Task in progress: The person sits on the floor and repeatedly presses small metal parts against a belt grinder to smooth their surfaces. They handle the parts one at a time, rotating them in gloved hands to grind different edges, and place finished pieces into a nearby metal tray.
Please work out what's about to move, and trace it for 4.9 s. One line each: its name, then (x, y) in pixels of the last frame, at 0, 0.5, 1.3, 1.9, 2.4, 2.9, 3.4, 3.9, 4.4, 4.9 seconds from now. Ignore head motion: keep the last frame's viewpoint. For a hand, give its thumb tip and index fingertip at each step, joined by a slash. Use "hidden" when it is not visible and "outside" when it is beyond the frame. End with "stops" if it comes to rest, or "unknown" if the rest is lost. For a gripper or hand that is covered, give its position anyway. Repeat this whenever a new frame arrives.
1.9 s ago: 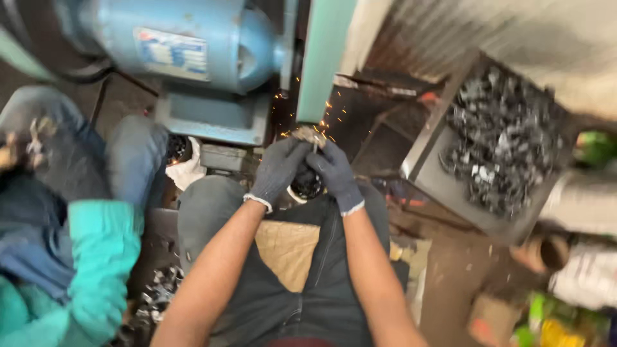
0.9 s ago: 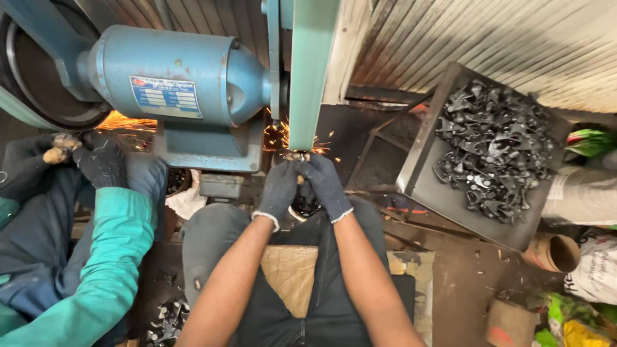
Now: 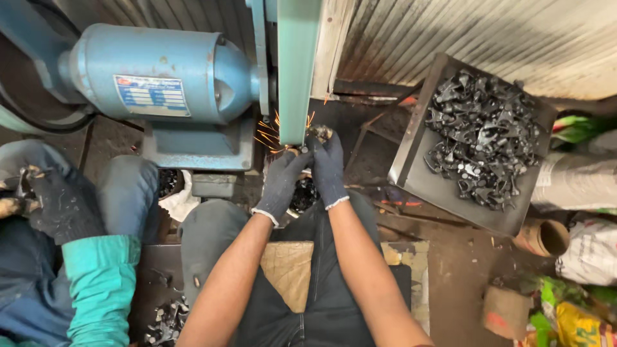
small dark metal part: hidden hidden (442, 169) (317, 192) (308, 168) (290, 157) (307, 163) (320, 152) (297, 155) (301, 156)
left hand: (304, 158)/(309, 159) (314, 207)/(313, 204) (342, 228)/(342, 212) (311, 197)/(311, 179) (303, 183)/(292, 171) (282, 157)/(279, 163) (301, 166)/(293, 166) (313, 157)/(304, 163) (295, 157)/(293, 164) (298, 157)/(292, 167)
right hand: (312, 137)/(313, 129) (434, 176)/(437, 161) (421, 173)/(437, 162) (327, 191)/(320, 189) (312, 178)/(304, 175) (295, 158)/(293, 158) (312, 166)/(307, 159) (324, 159)/(321, 151) (302, 162)/(302, 164) (305, 160)/(303, 164)

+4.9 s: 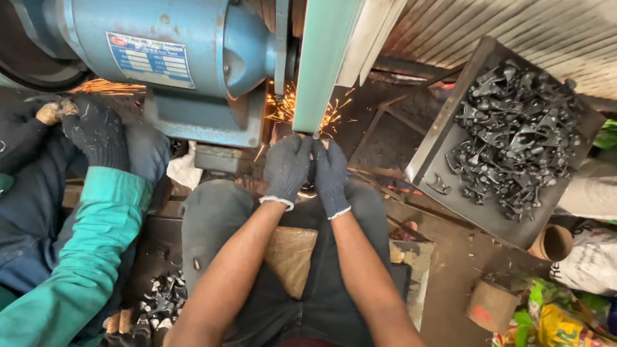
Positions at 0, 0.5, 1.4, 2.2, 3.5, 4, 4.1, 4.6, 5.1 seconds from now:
small dark metal part: (312, 137) (308, 147) (310, 134) (312, 154) (308, 151) (306, 137) (307, 155) (304, 133) (325, 145)
left hand: (309, 139)/(302, 148) (300, 158)/(294, 154) (306, 142)/(298, 149) (308, 155)/(302, 153) (300, 155)/(294, 156) (297, 138)/(290, 144) (300, 152)/(297, 160) (298, 138)/(303, 144) (311, 154)/(307, 157)
right hand: (317, 141)/(314, 146) (317, 148)/(310, 146) (318, 136)/(315, 134) (309, 167)/(320, 145) (304, 159)/(303, 138) (302, 158)/(300, 137) (303, 169)/(300, 144) (302, 141)/(295, 135) (323, 150)/(332, 129)

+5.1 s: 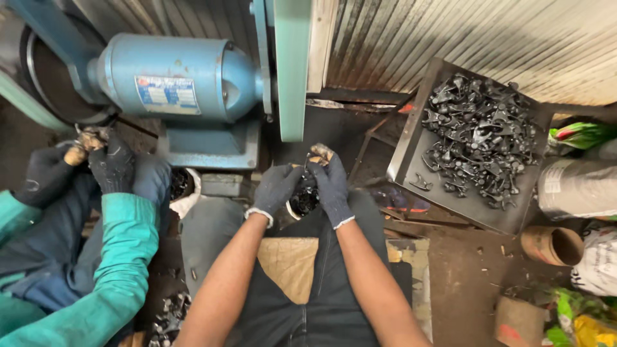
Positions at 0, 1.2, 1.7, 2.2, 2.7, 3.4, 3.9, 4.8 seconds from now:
small dark metal part: (420, 183) hidden (437, 170) (463, 182) (357, 178) (302, 168) (296, 157) (314, 151)
left hand: (302, 166)/(300, 172) (329, 198)/(324, 196) (331, 216)/(325, 208) (333, 222)/(326, 209) (322, 208)/(328, 202) (296, 172)/(284, 173) (291, 157)/(286, 166) (309, 155)/(302, 162)
right hand: (314, 163)/(319, 145) (408, 167)/(416, 158) (412, 176)/(431, 170) (440, 184)/(458, 177) (353, 189)/(357, 176) (306, 168)/(300, 166) (302, 159)/(301, 159) (319, 156)/(316, 152)

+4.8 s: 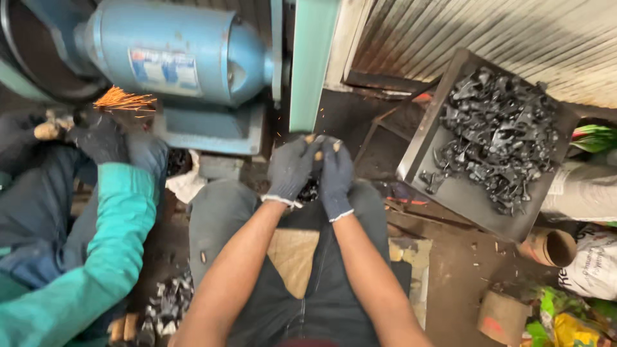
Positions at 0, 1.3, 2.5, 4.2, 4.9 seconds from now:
small dark metal part: (321, 141) (310, 139) (304, 141) (304, 125) (307, 130)
left hand: (316, 145)/(307, 151) (308, 143)/(303, 145) (300, 147)/(294, 155) (317, 160)/(312, 146) (313, 141)/(316, 137)
right hand: (326, 146)/(323, 141) (317, 147)/(313, 146) (313, 143)/(309, 144) (301, 131)/(298, 124) (301, 145)/(295, 136)

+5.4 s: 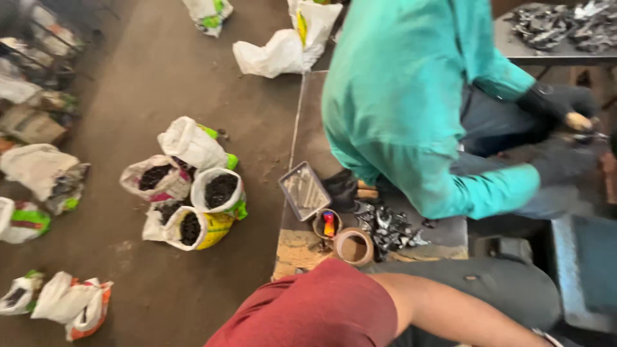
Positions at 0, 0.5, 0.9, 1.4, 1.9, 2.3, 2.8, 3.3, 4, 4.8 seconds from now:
right hand: (514, 279)/(527, 274) outside outside outside outside outside outside outside outside outside

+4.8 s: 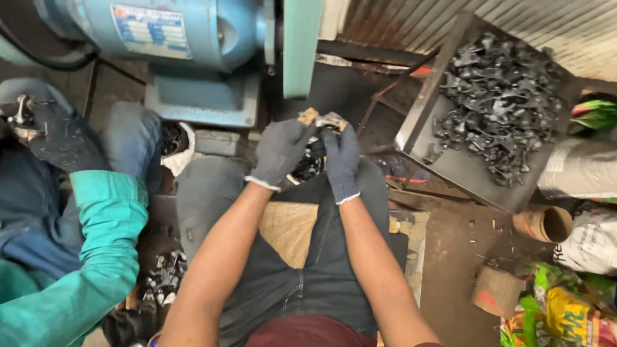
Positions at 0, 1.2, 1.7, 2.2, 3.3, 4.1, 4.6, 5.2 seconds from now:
small dark metal part: (327, 122) (308, 111) (305, 123) (292, 110) (310, 118) (297, 123) (305, 113) (302, 107)
left hand: (315, 128)/(302, 132) (305, 112)/(301, 123) (294, 132)/(294, 124) (286, 114)/(280, 121) (304, 123)/(305, 112) (298, 125)/(305, 122) (295, 119)/(297, 124) (293, 106)/(288, 114)
right hand: (325, 125)/(328, 113) (313, 120)/(312, 123) (310, 129)/(304, 125) (298, 116)/(295, 120) (300, 128)/(305, 107) (296, 121)/(292, 114) (301, 124)/(296, 114) (295, 121)/(294, 104)

